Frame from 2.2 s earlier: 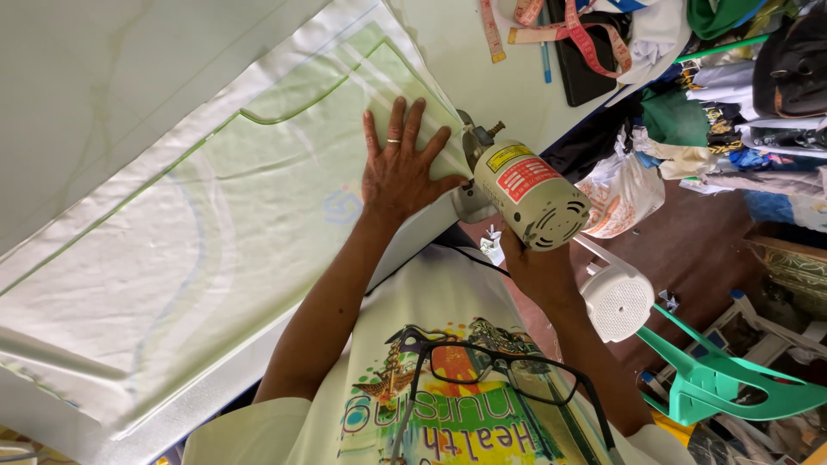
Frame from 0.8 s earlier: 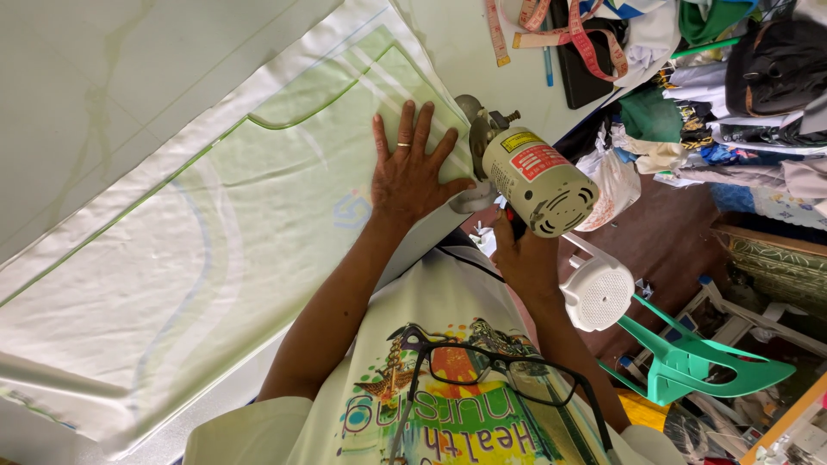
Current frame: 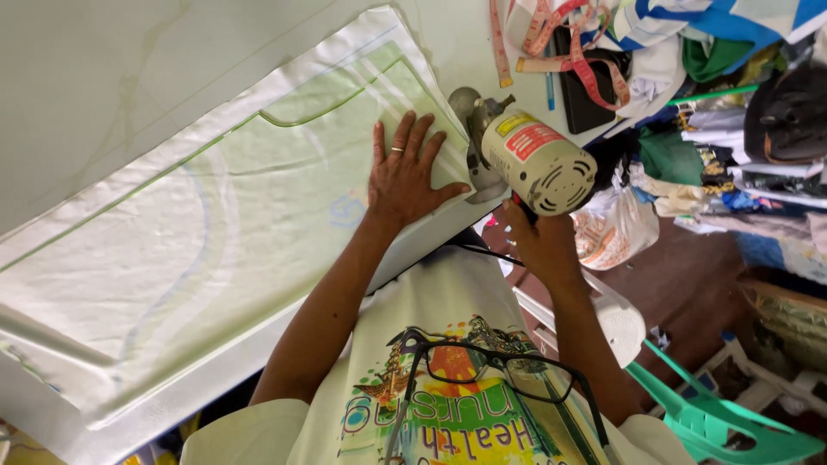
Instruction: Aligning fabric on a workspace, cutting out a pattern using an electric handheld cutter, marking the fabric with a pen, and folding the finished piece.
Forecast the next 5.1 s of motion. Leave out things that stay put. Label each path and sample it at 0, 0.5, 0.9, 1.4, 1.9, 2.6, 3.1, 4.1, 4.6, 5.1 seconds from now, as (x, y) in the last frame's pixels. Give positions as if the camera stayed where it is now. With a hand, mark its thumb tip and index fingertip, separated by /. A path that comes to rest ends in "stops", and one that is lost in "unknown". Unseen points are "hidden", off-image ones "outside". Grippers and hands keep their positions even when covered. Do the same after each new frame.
electric handheld fabric cutter: (526, 158) (554, 168) (547, 169) (542, 159) (533, 143) (507, 113) (495, 90) (445, 20) outside outside
left hand: (469, 191)/(443, 137) (449, 139)/(401, 89) (454, 142)/(412, 90) (452, 141)/(410, 91) (452, 142)/(409, 93) (451, 142)/(410, 91) (451, 143)/(411, 90) (450, 146)/(412, 88) (452, 145)/(407, 89) (442, 140)/(409, 98)
right hand: (517, 197)/(518, 207) (562, 211)/(559, 178) (551, 206)/(549, 173) (545, 197)/(543, 164) (538, 184)/(542, 165) (512, 154)/(512, 137) (499, 134)/(492, 106) (450, 74)/(452, 56) (485, 46)/(474, 40) (522, 67)/(516, 73)

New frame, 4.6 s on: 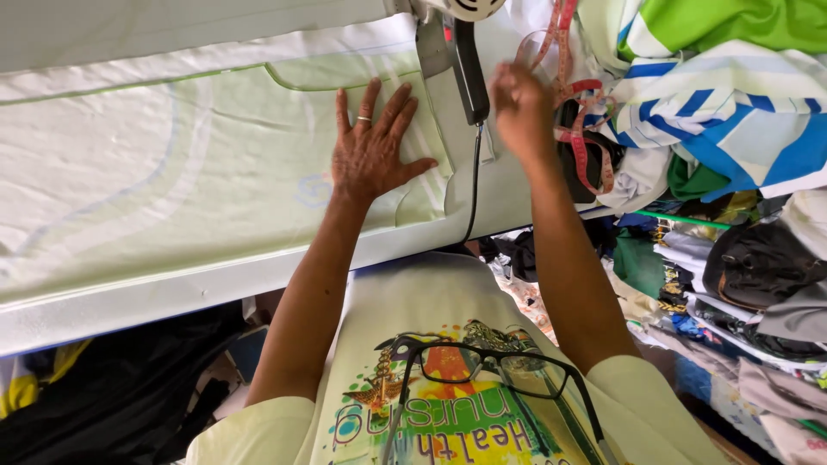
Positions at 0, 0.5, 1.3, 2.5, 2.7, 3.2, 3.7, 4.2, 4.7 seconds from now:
electric handheld fabric cutter: (459, 26) (459, 26) (528, 41) (462, 35) (465, 33) (476, 28) (430, 41) (407, 53) (378, 63)
left hand: (437, 164)/(414, 96) (429, 155)/(413, 104) (389, 153)/(362, 122) (385, 154)/(363, 123) (385, 155)/(362, 123) (384, 156)/(362, 125) (385, 158)/(361, 122) (382, 159)/(358, 126) (275, 123)/(245, 96)
right hand: (497, 84)/(489, 75) (521, 113)/(515, 118) (554, 88)/(538, 34) (516, 45)/(488, 6) (519, 41)/(490, 5) (524, 34)/(496, 5) (487, 45)/(459, 21) (463, 61)/(437, 43) (439, 81)/(414, 65)

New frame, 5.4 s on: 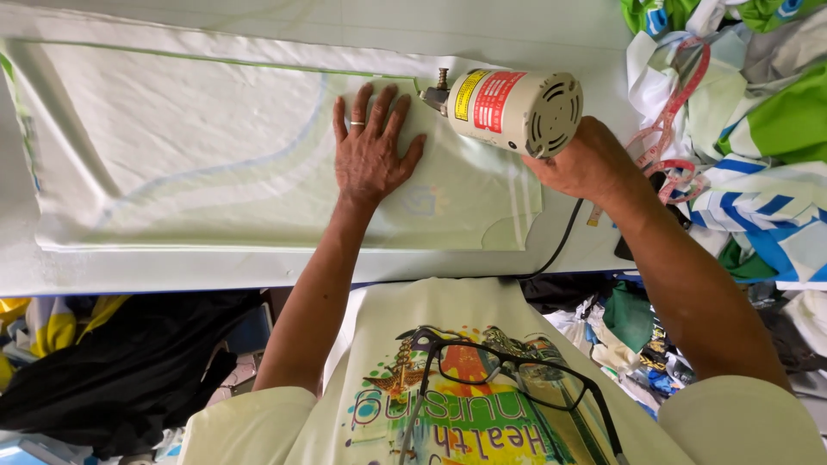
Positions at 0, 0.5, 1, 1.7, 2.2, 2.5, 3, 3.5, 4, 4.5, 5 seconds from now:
electric handheld fabric cutter: (507, 110) (490, 110) (475, 107) (465, 18) (454, 57) (454, 57) (454, 57) (454, 57) (457, 38) outside (560, 69)
pale green and white fabric panel: (278, 155) (278, 155) (278, 155) (278, 155) (278, 155) (278, 155) (278, 155) (278, 155) (278, 155) (278, 155) (298, 153)
curved pale green fabric scrap: hidden hidden hidden hidden hidden (594, 120) (528, 302) hidden hidden hidden hidden
left hand: (422, 135)/(404, 97) (421, 138)/(407, 97) (421, 138)/(404, 96) (419, 137)/(397, 95) (421, 139)/(399, 99) (423, 142)/(405, 103) (394, 213)/(386, 196) (501, 291)/(492, 259) (333, 332)/(334, 317) (253, 287)/(254, 280) (197, 76)/(195, 60)
right hand: (528, 150)/(522, 117) (506, 148)/(509, 119) (474, 142)/(488, 143) (451, 59)/(465, 63) (498, 78)/(496, 62) (577, 168)/(580, 165) (518, 318)/(517, 314) (534, 258)/(532, 262) (442, 53)/(468, 53) (455, 52)/(469, 46) (538, 115)/(556, 79)

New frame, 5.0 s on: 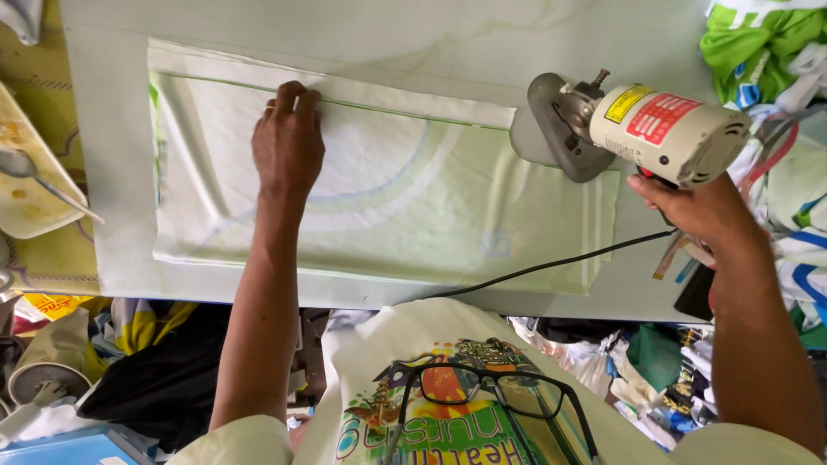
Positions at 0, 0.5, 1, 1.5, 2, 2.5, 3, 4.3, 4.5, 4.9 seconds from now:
electric handheld fabric cutter: (646, 132) (656, 158) (631, 168) (620, 148) (619, 148) (604, 142) (580, 134) (535, 115) (524, 111) (491, 109)
left hand: (312, 115)/(314, 102) (306, 115)/(313, 120) (322, 148)/(321, 136) (319, 112)/(318, 109) (323, 146)/(318, 144) (324, 149)/(318, 144) (292, 138)/(287, 116) (242, 140)/(239, 108) (211, 137)/(211, 119) (207, 138)/(196, 123)
right hand: (634, 183)/(652, 149) (647, 202)/(663, 163) (646, 196)/(667, 142) (648, 172)/(666, 119) (648, 171)/(664, 119) (640, 158)/(653, 107) (619, 147)/(629, 96) (571, 126)/(572, 78) (559, 126)/(557, 77) (527, 125)/(523, 78)

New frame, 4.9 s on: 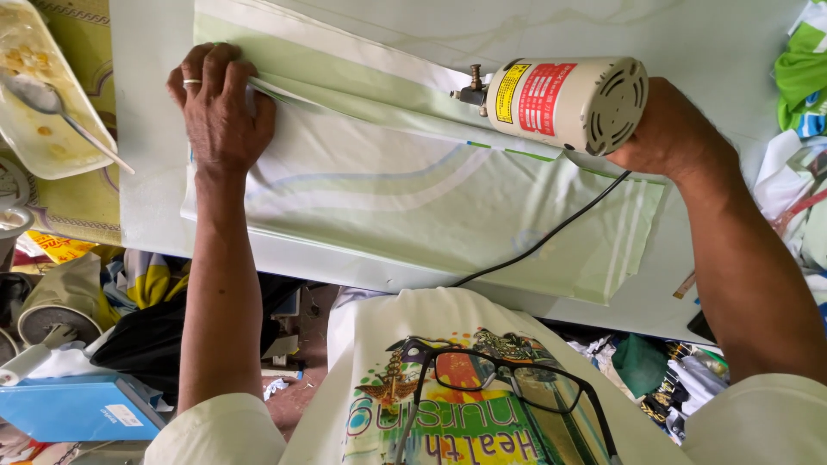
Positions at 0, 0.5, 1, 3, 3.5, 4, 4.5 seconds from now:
electric handheld fabric cutter: (556, 102) (502, 82) (455, 62) (198, 16) (193, 6) stops
pale green and white fabric panel: (413, 165) (403, 176) (403, 176) (403, 176) (403, 176) (403, 176) (435, 173)
long white fabric strip: hidden hidden hidden hidden (392, 37) (715, 228) (722, 300)
left hand: (256, 95)/(248, 76) (258, 102)/(247, 67) (251, 99)/(240, 65) (250, 103)/(224, 53) (250, 103)/(224, 58) (257, 105)/(231, 61) (257, 85)/(236, 62)
right hand: (593, 125)/(597, 74) (534, 117)/(531, 65) (485, 106)/(477, 56) (262, 28)/(286, 31) (449, 51)/(442, 47) (742, 301)/(778, 312) (643, 237)/(652, 230)

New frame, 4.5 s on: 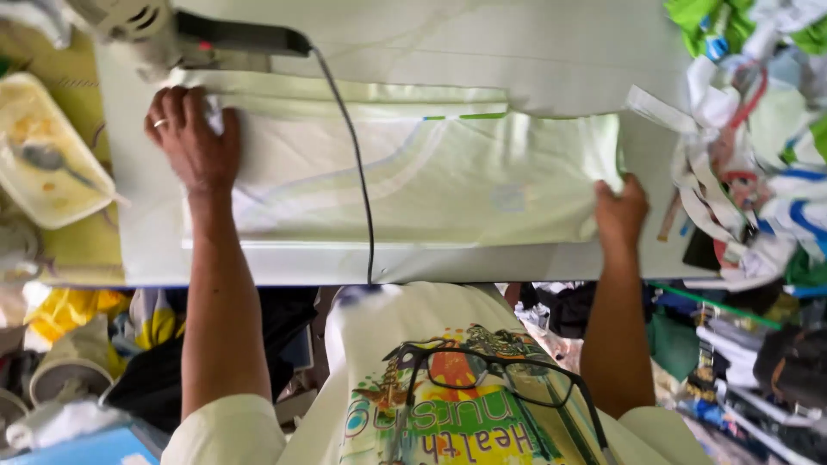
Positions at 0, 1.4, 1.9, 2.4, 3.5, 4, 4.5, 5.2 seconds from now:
electric handheld fabric cutter: (162, 28) (240, 69) (203, 97) (164, 126) (141, 115) stops
pale green and white fabric panel: (401, 168) (560, 142) (532, 150) (523, 179) (522, 186) (522, 190) (529, 182) (523, 186)
left hand: (224, 109)/(203, 93) (279, 78)/(261, 46) unknown
right hand: (603, 182)/(610, 176) (435, 136)/(426, 100) (418, 228)/(420, 215) (456, 215)/(459, 204) (397, 254)/(395, 252) (419, 239)/(421, 236) (393, 271)/(393, 257) (399, 259)/(395, 254)

